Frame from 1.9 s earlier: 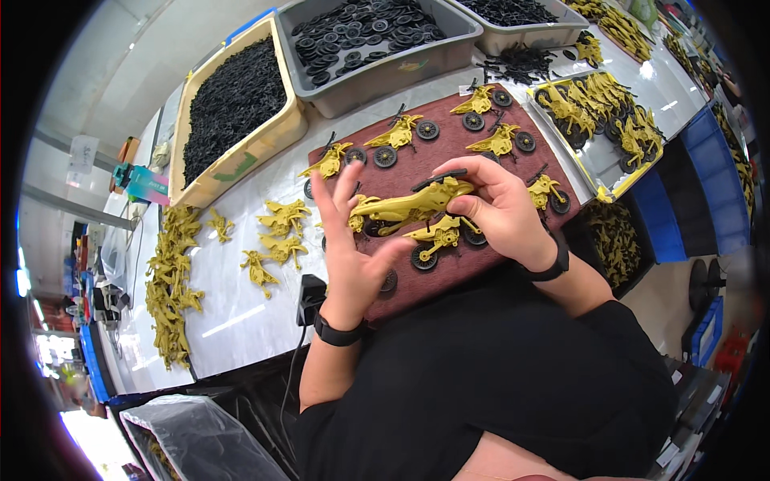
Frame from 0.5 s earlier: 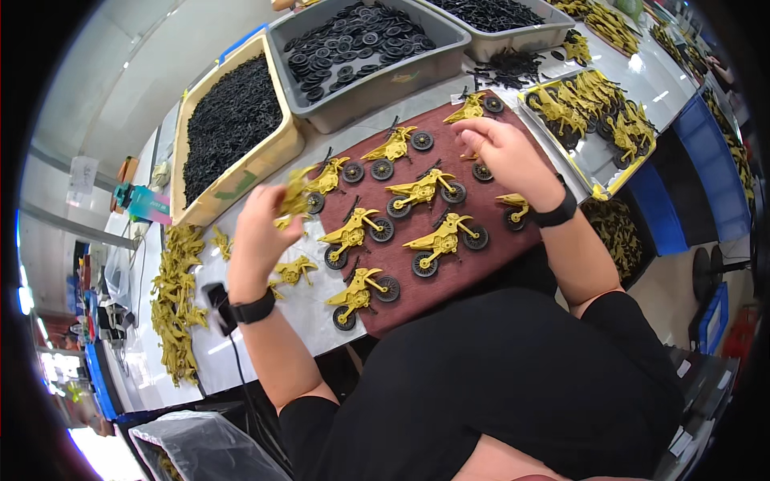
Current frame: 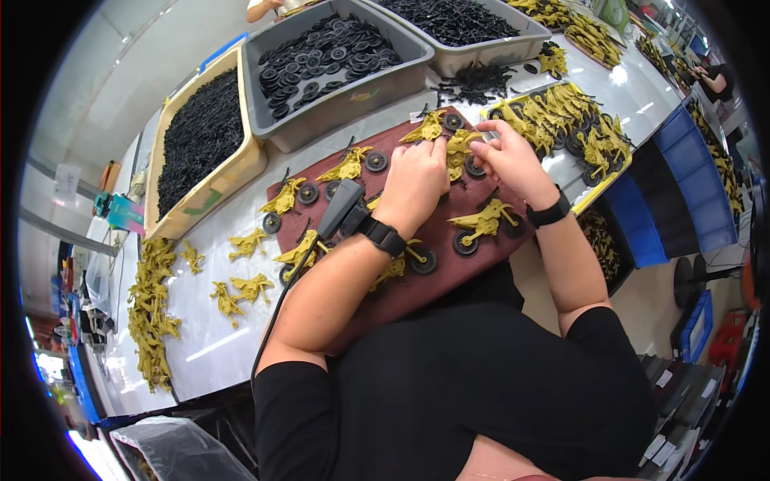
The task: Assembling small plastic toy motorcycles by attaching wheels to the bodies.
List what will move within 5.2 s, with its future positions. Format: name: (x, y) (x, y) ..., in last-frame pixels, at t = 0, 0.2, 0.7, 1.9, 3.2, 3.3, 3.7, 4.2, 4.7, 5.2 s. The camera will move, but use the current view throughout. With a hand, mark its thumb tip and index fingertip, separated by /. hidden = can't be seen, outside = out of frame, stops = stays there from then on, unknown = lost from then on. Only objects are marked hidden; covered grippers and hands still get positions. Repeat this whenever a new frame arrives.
yellow toy motorcycle: (463, 156) (461, 160) (456, 161) (460, 167) (466, 197) (463, 202) (462, 211) (432, 185) (417, 214) (418, 223)
yellow motorcycle body half-shell: (458, 147) (457, 157) (451, 161) (457, 165) hidden hidden hidden hidden hidden hidden
left hand: (441, 175)/(440, 149) (444, 177)/(438, 167) (443, 184)/(437, 178) (447, 187)/(444, 171) (457, 225)/(451, 198) (455, 231)/(449, 208) (450, 239)/(453, 215) (399, 224)/(421, 191) (408, 242)/(400, 207) (414, 250)/(406, 216)
right hand: (472, 146)/(471, 139) (470, 151)/(475, 144) (460, 159)/(466, 152) (471, 168)/(471, 158) (470, 219)/(466, 181) (471, 228)/(464, 184) (473, 234)/(469, 195) (457, 203)/(442, 176) (445, 227)/(437, 191) (443, 243)/(444, 207)

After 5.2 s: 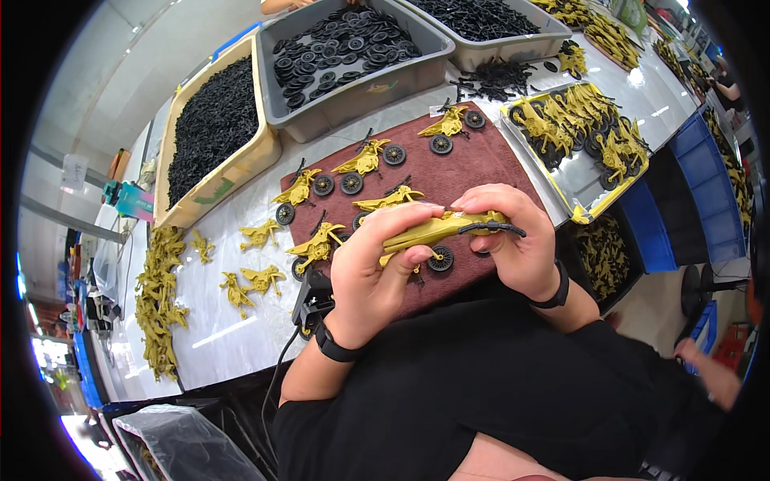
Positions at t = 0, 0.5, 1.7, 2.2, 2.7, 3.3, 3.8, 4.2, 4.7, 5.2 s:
yellow toy motorcycle: (443, 228) (438, 237) (425, 226) (448, 240) (454, 245) (453, 259) (443, 260) (440, 258) (413, 247) (406, 244)
left hand: (432, 250)/(425, 215) (428, 252)/(421, 227) (427, 246)/(421, 212) (441, 261)/(440, 225) (447, 269)/(442, 232) (433, 280)/(436, 246) (425, 281)/(429, 251) (433, 277)/(427, 258) (414, 260)/(398, 238) (401, 268)/(379, 227)
right hand: (460, 243)/(464, 207) (453, 253)/(460, 221) (439, 245)/(456, 230) (462, 248)/(482, 232) (460, 267)/(454, 225) (460, 299)/(459, 255) (453, 304)/(444, 258) (458, 294)/(440, 259) (437, 293)/(432, 205) (428, 260)/(422, 218)

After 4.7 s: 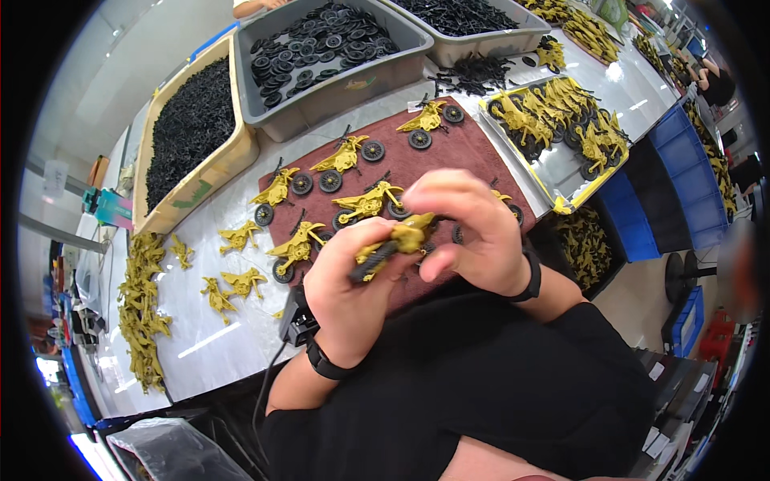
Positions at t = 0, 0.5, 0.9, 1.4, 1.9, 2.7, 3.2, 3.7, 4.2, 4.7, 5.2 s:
yellow toy motorcycle: (399, 240) (393, 237) (398, 228) (402, 214) (391, 225) (381, 233) (382, 225) (456, 139) (436, 172) stops
yellow motorcycle body half-shell: (243, 283) (243, 283) (243, 283) (243, 283) (243, 283) (243, 283) (243, 283) (243, 283) (243, 283) (248, 278) (244, 238)
left hand: (401, 254)/(383, 231) (388, 263)/(364, 220) (380, 242)/(367, 220) (368, 235)/(351, 202) (362, 238)/(373, 208) (372, 242)/(374, 213) (378, 239)/(368, 203) (251, 252)/(249, 236) (219, 269)/(216, 257) (254, 292)/(253, 265) (262, 245)/(250, 220)
right hand: (427, 286)/(419, 196) (415, 254)/(409, 210) (418, 230)/(409, 202) (417, 234)/(415, 197) (401, 245)/(404, 204) (394, 244)/(393, 215) (395, 229)/(395, 210) (474, 129)/(477, 151) (482, 141)/(492, 120) (394, 171)/(397, 164) (281, 200)/(284, 190)

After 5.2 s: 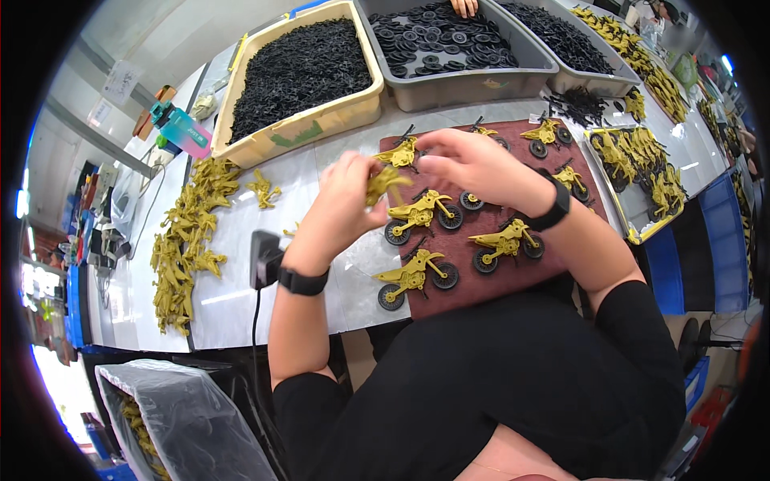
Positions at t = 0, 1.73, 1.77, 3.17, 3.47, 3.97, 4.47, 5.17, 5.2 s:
yellow toy motorcycle: (402, 154) (402, 154) (402, 154) (407, 147) (429, 148) (458, 178) (473, 175) (480, 196) (481, 197)
yellow motorcycle body half-shell: (384, 184) (402, 137) (402, 136) (406, 141) hidden hidden hidden hidden hidden
left hand: (380, 202)/(379, 172) (393, 153)/(385, 133) (393, 153)/(385, 132) (393, 169)/(393, 150) (419, 174)/(419, 150) (447, 198)/(442, 171) (452, 203)/(447, 169) (458, 213)/(462, 184) (461, 217)/(463, 186)
right hand: (427, 160)/(424, 154) (430, 151)/(440, 149) (432, 143)/(440, 140) (407, 131)/(424, 134) (439, 159)/(428, 124) (475, 199)/(462, 155) (489, 186)/(483, 149) (472, 202)/(480, 171) (471, 205)/(479, 174)

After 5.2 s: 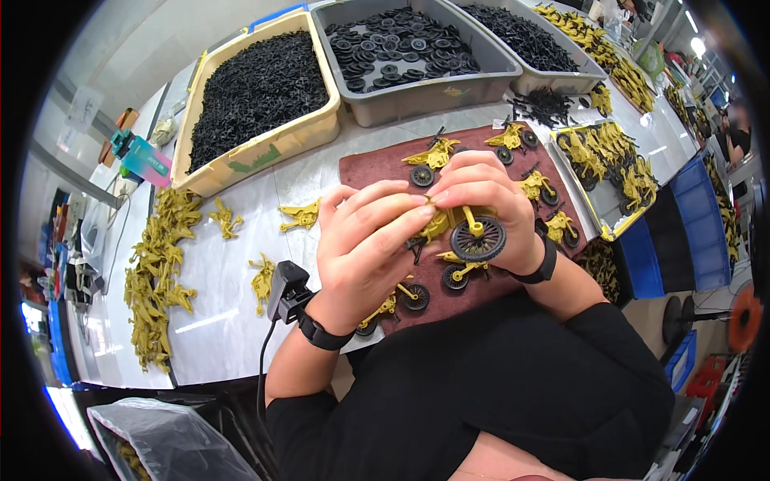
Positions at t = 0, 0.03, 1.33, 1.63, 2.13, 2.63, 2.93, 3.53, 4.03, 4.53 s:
yellow toy motorcycle: (443, 222) (443, 223) (418, 197) (414, 201) (360, 174) (358, 182) stops
yellow motorcycle body half-shell: (302, 215) (302, 215) (302, 215) (302, 215) (302, 215) (282, 195) (406, 145) (433, 152) stops
left hand: (421, 239)/(422, 211) (424, 243)/(424, 213) (396, 220)/(381, 158) (400, 217)/(397, 186) (278, 219)/(275, 191) (279, 221)/(273, 197) (395, 165)/(394, 138) (426, 168)/(423, 153) stops
right hand: (435, 227)/(441, 196) (434, 229)/(440, 199) (450, 204)/(440, 173) (444, 204)/(431, 178) (365, 161)/(381, 150) (380, 134)/(376, 123) (411, 131)/(414, 126) (433, 143)/(441, 141) (433, 146)/(442, 146) (441, 147)/(443, 144)

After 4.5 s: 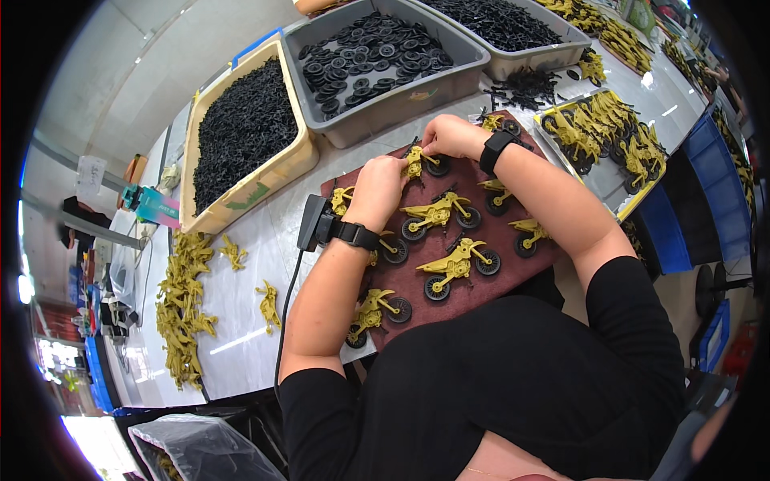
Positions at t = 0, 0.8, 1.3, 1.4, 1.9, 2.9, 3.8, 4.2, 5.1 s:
yellow toy motorcycle: (416, 164) (427, 178) (455, 228) (458, 231) (480, 237) (469, 252) (446, 242) (444, 240) (432, 237)
left hand: (407, 180)/(403, 165) (413, 201)/(414, 175) (451, 260)/(444, 223) (452, 261)/(444, 227) (448, 263)/(447, 238) (429, 262)/(425, 243) (440, 261)/(431, 227) (429, 250)/(424, 228) (420, 245)/(419, 227)
right hand: (423, 153)/(426, 148) (448, 180)/(425, 152) (468, 240)/(453, 195) (470, 240)/(455, 193) (470, 248)/(466, 218) (436, 269)/(434, 233) (471, 244)/(463, 210) (468, 236)/(458, 210) (460, 236)/(450, 211)

